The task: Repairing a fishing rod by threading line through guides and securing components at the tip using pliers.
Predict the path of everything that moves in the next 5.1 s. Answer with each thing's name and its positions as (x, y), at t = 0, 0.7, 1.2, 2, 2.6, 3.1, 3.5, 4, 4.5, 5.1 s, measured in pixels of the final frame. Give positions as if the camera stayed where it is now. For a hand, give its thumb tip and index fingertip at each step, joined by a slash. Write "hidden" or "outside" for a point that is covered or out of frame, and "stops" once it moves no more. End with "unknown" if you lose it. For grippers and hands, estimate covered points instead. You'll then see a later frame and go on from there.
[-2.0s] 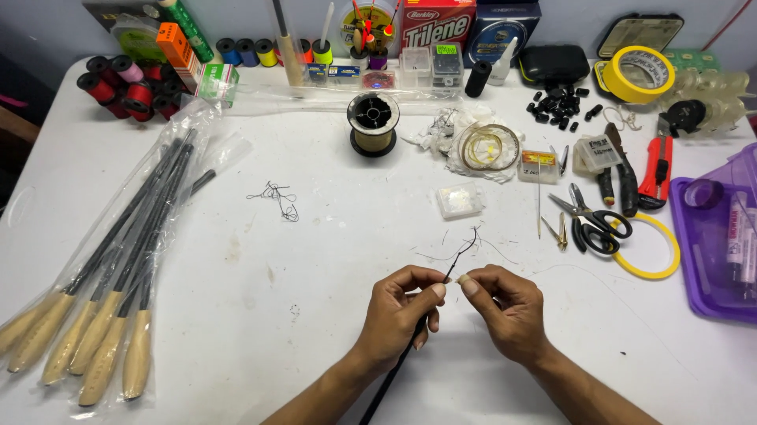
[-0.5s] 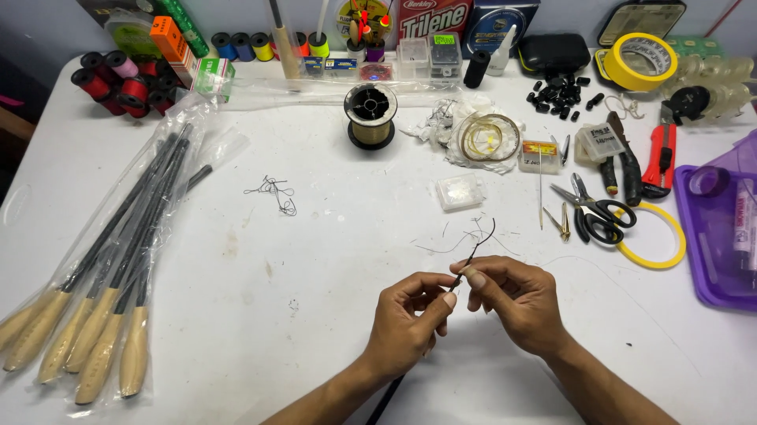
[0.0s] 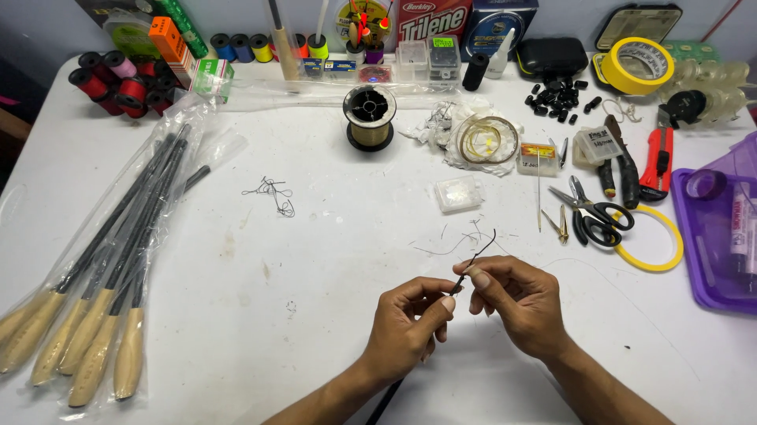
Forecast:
left hand: (452, 301)/(459, 292) (449, 302)/(453, 298) (442, 298)/(443, 290) (444, 304)/(446, 281) (446, 304)/(450, 283) (445, 304)/(449, 279) (446, 304)/(450, 278) (444, 305)/(450, 280) (446, 310)/(452, 284) (447, 313)/(454, 288)
right hand: (477, 275)/(466, 278) (484, 284)/(474, 287) (485, 304)/(481, 308) (481, 301)/(480, 313) (481, 301)/(480, 311) (481, 301)/(480, 311) (481, 301)/(479, 309) (484, 297)/(483, 305) (488, 297)/(487, 305) (472, 303)/(468, 311)

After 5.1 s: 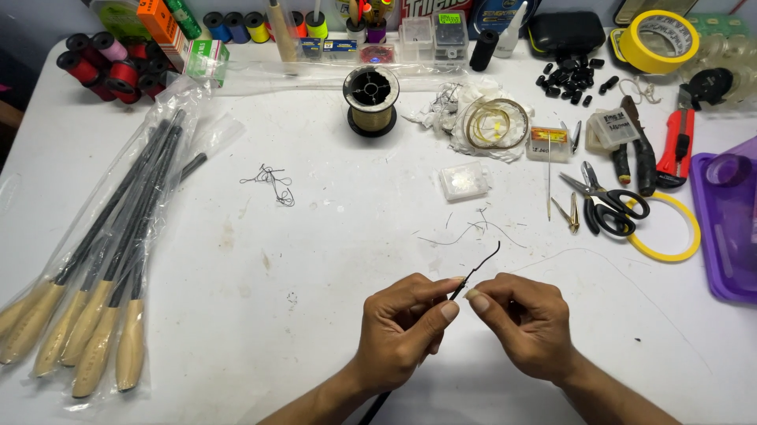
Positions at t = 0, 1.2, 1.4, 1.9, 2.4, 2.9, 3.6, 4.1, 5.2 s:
black fishing rod with wooden handle: (422, 338) (408, 339) (406, 334) (399, 327) stops
long metal needle: (549, 179) (549, 179) (549, 179) (557, 172) (522, 190) (510, 195) (536, 218) (500, 285) (502, 279)
thin clear fishing line: (572, 249) (578, 253) (563, 260) (530, 278) (529, 273) (525, 273) (524, 272) hidden hidden
left hand: (451, 308)/(458, 283) (445, 298)/(450, 268) (439, 294)/(445, 265) (431, 284)/(434, 257) (428, 279)/(431, 252) (430, 282)/(433, 255) stops
right hand: (478, 297)/(473, 306) (483, 273)/(478, 260) (535, 199)/(540, 194) (552, 177)/(559, 186) (527, 192)/(532, 196) (514, 196)/(520, 199) (537, 221)/(542, 224) (514, 288)/(521, 284) (517, 280)/(524, 277)

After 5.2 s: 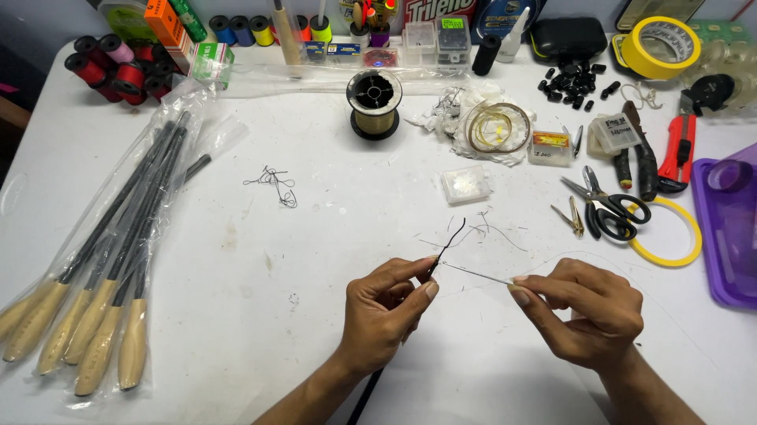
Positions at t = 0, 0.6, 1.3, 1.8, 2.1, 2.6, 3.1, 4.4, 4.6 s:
black fishing rod with wooden handle: (400, 329) (400, 331) (397, 331) (398, 325) (402, 326) (406, 328) (408, 328) (261, 325) (271, 316)
long metal needle: (502, 281) (553, 198) (543, 184) stops
small metal clippers: (571, 217) (571, 217) (571, 217) (571, 217) (571, 217) (560, 215) (579, 197) (640, 284) (638, 304)
left hand: (432, 287)/(437, 259) (431, 289)/(436, 260) (430, 287)/(434, 259) (431, 283)/(432, 256) (434, 285)/(434, 256) (439, 290)/(426, 249) (438, 287)/(436, 286) (448, 297)/(443, 297) (452, 297)/(453, 290)
right hand: (516, 282)/(523, 280) (557, 207)/(557, 212) (562, 170)/(573, 187) (558, 209)/(577, 203) (555, 211)/(576, 207) (563, 210)/(575, 211) (576, 193)/(582, 197) (587, 265)/(600, 211) (577, 298)/(594, 239)

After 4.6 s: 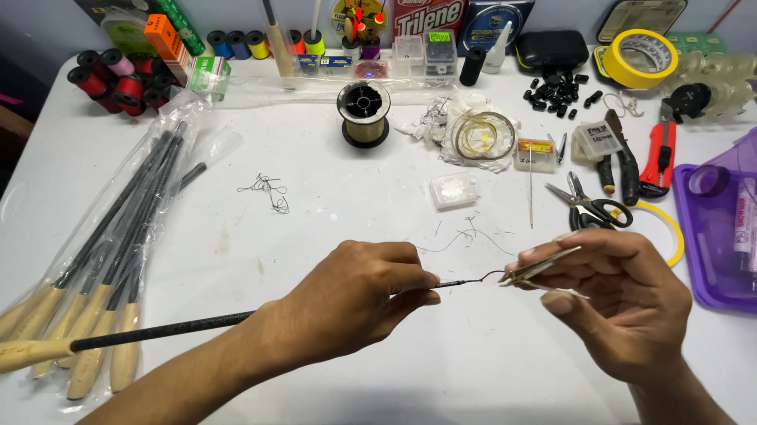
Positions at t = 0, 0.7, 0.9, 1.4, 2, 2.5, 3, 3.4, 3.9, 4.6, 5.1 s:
black fishing rod with wooden handle: (260, 315) (276, 278) (280, 272) (277, 275) (276, 273) (276, 272) (276, 271) (266, 278) (287, 292) (401, 322) (393, 326)
small metal clippers: (539, 272) (514, 247) (509, 242) (497, 244) (499, 250) (500, 252) (507, 246) (543, 177) (552, 228) stops
thin clear fishing line: hidden hidden hidden hidden hidden hidden hidden hidden (524, 255) (554, 260) (486, 281)
left hand: (436, 296)/(437, 290) (445, 264)/(430, 265) (442, 260)/(428, 263) (419, 252)/(417, 264) (427, 253)/(413, 263) (428, 253)/(415, 264) (434, 254)/(417, 261) (427, 254)/(424, 253) (401, 250)/(400, 250) (443, 270)/(448, 272) (424, 279)/(436, 280)
right hand: (554, 296)/(570, 239) (527, 284)/(545, 235) (522, 279)/(541, 231) (507, 282)/(532, 237) (511, 286)/(535, 242) (512, 284)/(535, 240) (516, 276)/(538, 237) (536, 187)/(549, 148) (537, 218)/(562, 225) (485, 281)/(453, 253) (494, 284)/(484, 288)

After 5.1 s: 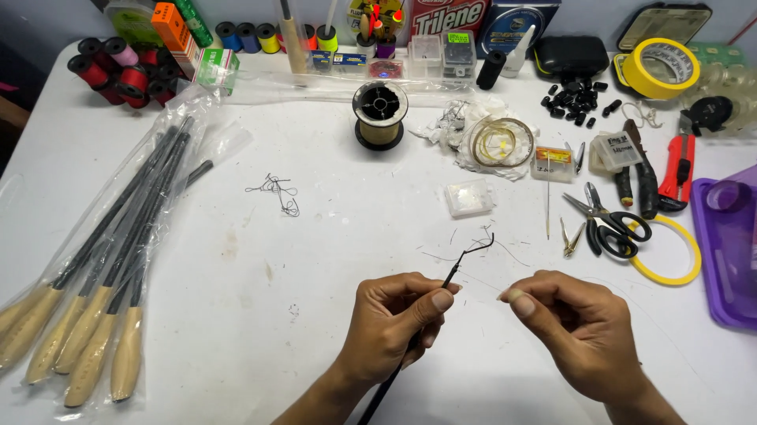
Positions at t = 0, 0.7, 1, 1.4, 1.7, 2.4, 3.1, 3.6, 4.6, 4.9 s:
left hand: (446, 295)/(457, 294) (444, 301)/(454, 274) (442, 302)/(455, 276) (443, 300)/(449, 291) (443, 297)/(451, 284) (440, 293)/(456, 297) (442, 291)/(445, 288) (438, 290)/(448, 290) (446, 308)/(458, 308) (445, 302)/(460, 308)
right hand: (517, 301)/(506, 304) (530, 312)/(521, 310) (528, 307)/(520, 305) (535, 311)/(526, 309) (536, 309)/(528, 305) (527, 300)/(517, 300) (535, 309)/(527, 305) (527, 301)/(520, 301) (521, 302)/(511, 306) (524, 303)/(514, 305)

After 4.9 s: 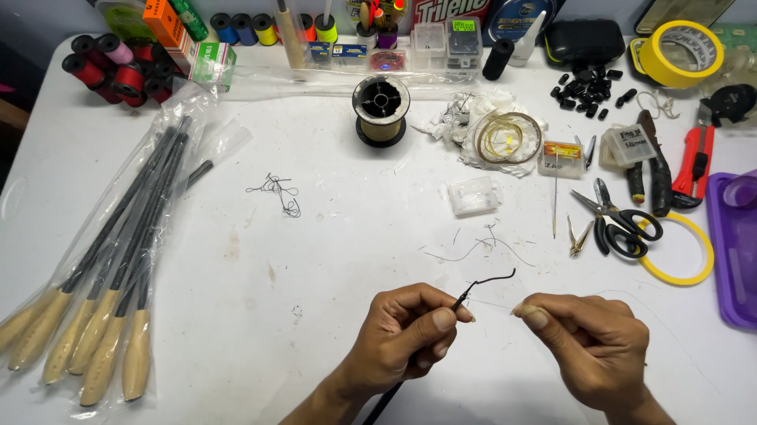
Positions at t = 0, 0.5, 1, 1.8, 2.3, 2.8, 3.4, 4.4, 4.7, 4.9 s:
black fishing rod with wooden handle: (422, 355) (420, 356) (421, 359) (424, 361) (424, 358) (435, 357) (438, 354) (406, 333) stops
long metal needle: (555, 197) (555, 197) (555, 197) (555, 197) (555, 197) (555, 197) (555, 197) (555, 197) (558, 189) (541, 208)
thin clear fishing line: (516, 311) (507, 311) (509, 311) (509, 315) (506, 309) (516, 303) (514, 299) (542, 290) stops
left hand: (449, 313)/(464, 318) (448, 313)/(469, 321) (448, 309)/(464, 326) (452, 315)/(469, 318) (458, 302)/(475, 319) (478, 297)/(490, 319) (502, 304)/(486, 309) (451, 275)/(448, 280) stops
right hand: (530, 312)/(519, 313) (519, 315)/(511, 318) (522, 314)/(514, 317) (520, 317)/(512, 321) (521, 312)/(511, 315) (530, 306)/(521, 307) (527, 303)/(518, 304) (551, 185)/(565, 192) (556, 194)/(564, 204) (542, 212)/(550, 222)

